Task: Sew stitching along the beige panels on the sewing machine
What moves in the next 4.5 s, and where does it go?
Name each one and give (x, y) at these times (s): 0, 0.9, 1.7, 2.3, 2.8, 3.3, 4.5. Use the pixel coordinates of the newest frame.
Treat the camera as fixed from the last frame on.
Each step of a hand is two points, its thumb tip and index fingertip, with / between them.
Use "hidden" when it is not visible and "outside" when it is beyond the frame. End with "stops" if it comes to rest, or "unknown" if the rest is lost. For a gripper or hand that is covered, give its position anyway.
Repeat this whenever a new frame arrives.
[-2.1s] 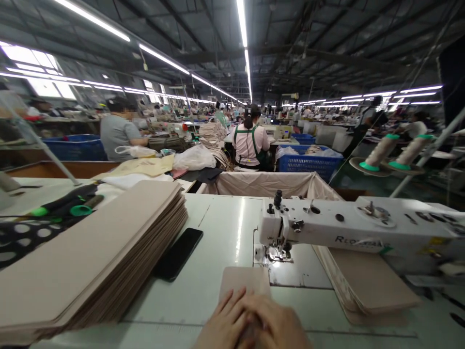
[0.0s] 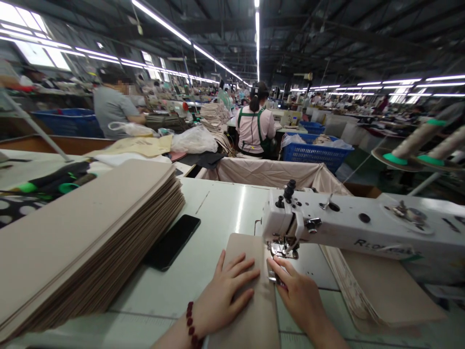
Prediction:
beige fabric panel: (246, 296) (246, 272) (247, 240) (248, 226) (248, 216) (248, 217) (224, 275)
left hand: (249, 290)/(262, 273) (250, 292)/(263, 276) (251, 296)/(264, 279) (256, 281)/(266, 260) (258, 267)/(264, 245) (257, 267)/(264, 245) (231, 263)/(235, 244)

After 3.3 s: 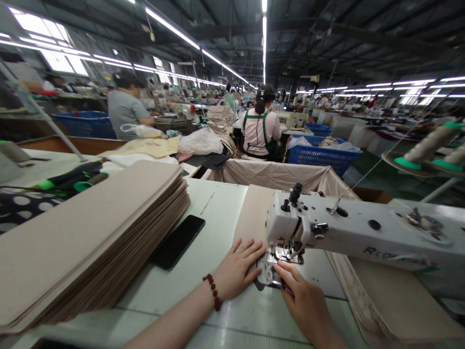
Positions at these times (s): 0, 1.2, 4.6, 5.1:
beige fabric panel: (253, 219) (228, 276) (399, 297) (399, 297)
beige fabric panel: (91, 223) (91, 223) (255, 293) (247, 299)
left hand: (261, 270)/(269, 249) (235, 265)/(239, 246) (252, 342)/(272, 317) (246, 302)/(259, 277)
right hand: (291, 287)/(274, 266) (290, 288)/(274, 267) (256, 327)/(249, 300) (291, 292)/(273, 265)

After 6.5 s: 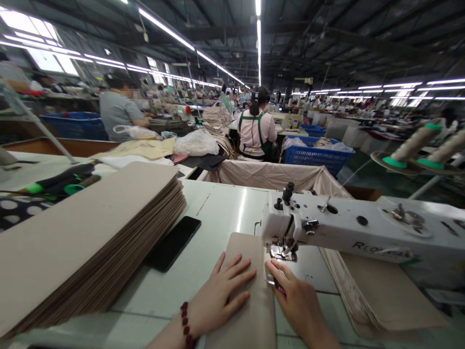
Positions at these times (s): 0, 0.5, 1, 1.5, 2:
beige fabric panel: (244, 294) (245, 282) (246, 264) (247, 245) (247, 232)
left hand: (247, 294)/(258, 271) (247, 294)/(258, 271) (247, 295)/(258, 272) (248, 304)/(260, 279) (254, 292)/(265, 266)

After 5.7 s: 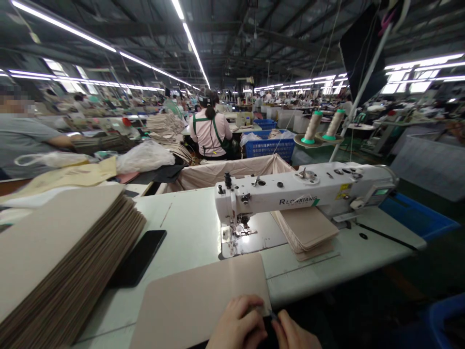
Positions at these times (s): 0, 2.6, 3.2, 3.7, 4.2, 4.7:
beige fabric panel: (200, 305) (303, 225) stops
beige fabric panel: (47, 247) (218, 276) (208, 274) (211, 271) (211, 270) (209, 267)
left hand: (263, 330)/(261, 334) (218, 298)/(223, 269) (218, 269)/(223, 244) (221, 264)/(227, 241) (221, 262)/(227, 240) (218, 258)/(225, 241)

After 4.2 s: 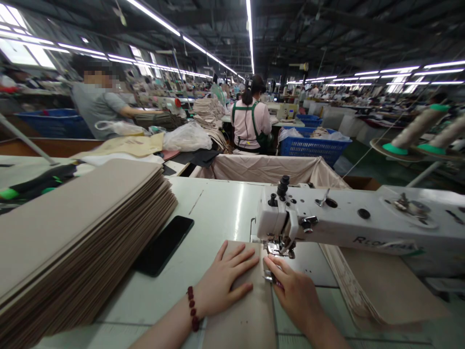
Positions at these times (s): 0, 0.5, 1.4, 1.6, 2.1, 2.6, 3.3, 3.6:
beige fabric panel: (242, 302) (241, 296) (241, 273) (241, 266) (243, 246) (244, 232) (244, 216) (244, 216)
left hand: (251, 285)/(261, 258) (246, 278)/(258, 258) (247, 280)/(260, 262) (247, 280)/(260, 262) (246, 279)/(260, 262) (247, 276)/(259, 260) (249, 273)/(256, 248) (250, 273)/(256, 248)

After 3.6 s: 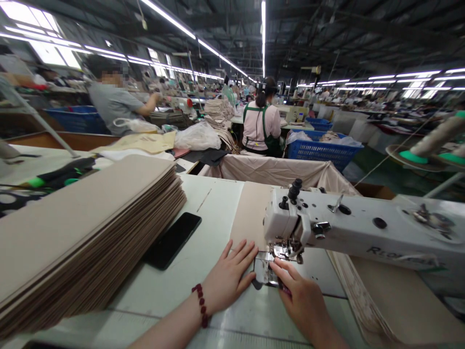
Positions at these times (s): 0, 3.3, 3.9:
beige fabric panel: (252, 216) (251, 340) (244, 346)
left hand: (256, 274)/(262, 249) (239, 315)/(255, 315) outside

